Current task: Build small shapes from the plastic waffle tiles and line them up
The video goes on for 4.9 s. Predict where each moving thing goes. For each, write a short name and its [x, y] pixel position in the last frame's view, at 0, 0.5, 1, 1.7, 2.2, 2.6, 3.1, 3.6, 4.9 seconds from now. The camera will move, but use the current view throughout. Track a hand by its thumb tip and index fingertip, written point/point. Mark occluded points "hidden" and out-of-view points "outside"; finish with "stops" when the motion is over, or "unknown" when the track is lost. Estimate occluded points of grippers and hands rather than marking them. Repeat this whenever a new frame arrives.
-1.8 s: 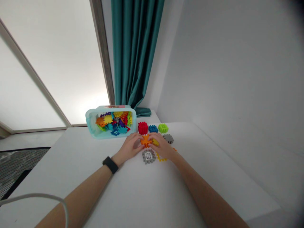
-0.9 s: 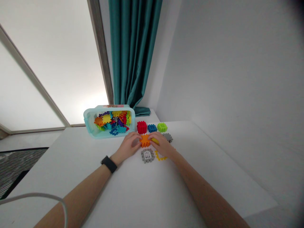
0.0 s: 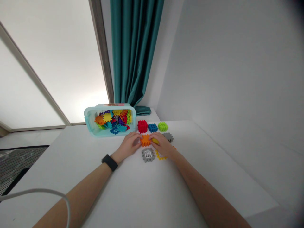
left hand: [141, 143]/[143, 141] [141, 144]/[143, 141] [141, 145]/[143, 140] [136, 143]/[139, 141] [120, 151]/[124, 148] [102, 158]/[107, 154] [93, 158]/[98, 154] [90, 155]/[96, 150] [111, 129]/[113, 116]
right hand: [151, 143]/[149, 141] [152, 143]/[149, 142] [151, 144]/[149, 142] [153, 142]/[148, 140] [145, 142]/[139, 141] [128, 149]/[123, 148] [113, 144]/[106, 140] [110, 123]/[107, 114] [124, 138]/[124, 126]

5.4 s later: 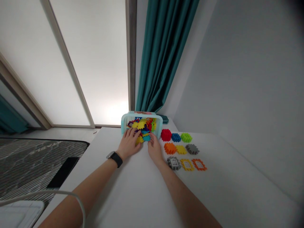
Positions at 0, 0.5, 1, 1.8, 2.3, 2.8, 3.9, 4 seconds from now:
bunch of mixed-color waffle tiles: [140, 132] [140, 136] [140, 138] [139, 143] [140, 149] [140, 154] [137, 153] [137, 154]
left hand: [139, 143]/[141, 132] [139, 147]/[141, 136] [138, 148]/[138, 136] [139, 150]/[139, 138] [136, 156]/[138, 143] [138, 160]/[139, 147] [115, 169]/[120, 160] [115, 169]/[119, 160]
right hand: [149, 142]/[149, 133] [149, 141]/[147, 134] [145, 140]/[142, 135] [143, 141]/[140, 136] [146, 146]/[142, 139] [145, 150]/[141, 145] [146, 160]/[142, 152] [146, 160]/[142, 152]

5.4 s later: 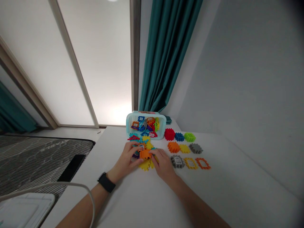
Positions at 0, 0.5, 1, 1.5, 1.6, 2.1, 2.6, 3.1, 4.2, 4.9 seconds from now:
right hand: [152, 156]/[148, 155] [150, 153]/[148, 153] [152, 155]/[148, 149] [149, 158]/[146, 147] [149, 158]/[146, 147] [149, 158]/[147, 151] [153, 153]/[153, 150] [151, 158]/[148, 151] [151, 158]/[147, 153] [151, 158]/[147, 154]

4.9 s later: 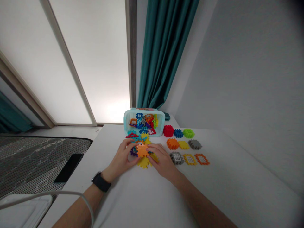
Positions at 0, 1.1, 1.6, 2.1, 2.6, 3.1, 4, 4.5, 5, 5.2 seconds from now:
orange waffle tile: [142, 151] [143, 150] [143, 151] [143, 155] [145, 149] [141, 152] [144, 153] [149, 154] [171, 146] [175, 142]
left hand: [138, 156]/[140, 146] [139, 155]/[140, 149] [137, 153]/[140, 149] [136, 152]/[139, 150] [138, 150]/[139, 152] [136, 149]/[137, 151] [140, 159]/[140, 148] [145, 161]/[145, 149] [168, 155]/[166, 143] [169, 154]/[169, 145]
right hand: [150, 156]/[145, 152] [150, 157]/[146, 151] [148, 158]/[145, 153] [149, 161]/[145, 157] [147, 157]/[145, 155] [149, 158]/[142, 154] [148, 159]/[145, 153] [154, 160]/[149, 155] [175, 153]/[172, 149] [180, 147]/[177, 143]

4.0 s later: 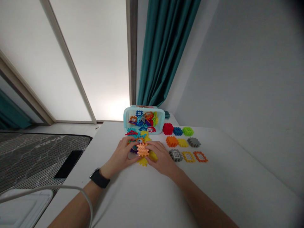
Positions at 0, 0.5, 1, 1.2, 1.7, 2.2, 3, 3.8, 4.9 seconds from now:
orange waffle tile: [143, 149] [148, 151] [171, 143] [175, 140] [173, 139] stops
left hand: [139, 156]/[140, 145] [144, 158]/[145, 146] [167, 152]/[165, 141] [168, 151]/[168, 142] [165, 152]/[167, 149] [164, 152]/[167, 148] [164, 152]/[166, 148] [152, 145]/[153, 142] [126, 148]/[127, 144]
right hand: [147, 156]/[144, 149] [153, 157]/[149, 152] [174, 150]/[171, 146] [179, 144]/[177, 140] [176, 143]/[174, 140] [177, 143]/[174, 140] [177, 144]/[174, 141] [172, 143]/[168, 141] [145, 160]/[140, 153]

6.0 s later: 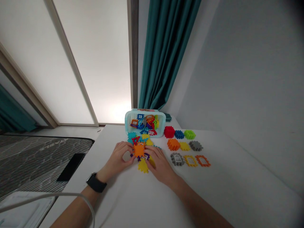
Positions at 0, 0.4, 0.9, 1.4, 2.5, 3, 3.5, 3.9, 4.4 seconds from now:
orange waffle tile: [139, 150] [144, 154] [145, 157] [147, 157] [144, 155] stops
left hand: [134, 156]/[132, 156] [137, 158]/[135, 159] [142, 163]/[142, 161] [143, 165]/[143, 151] stops
right hand: [148, 160]/[142, 153] [151, 159]/[146, 157] [151, 157]/[146, 156] [151, 153]/[149, 151] [151, 161]/[146, 153] [149, 162]/[145, 154] stops

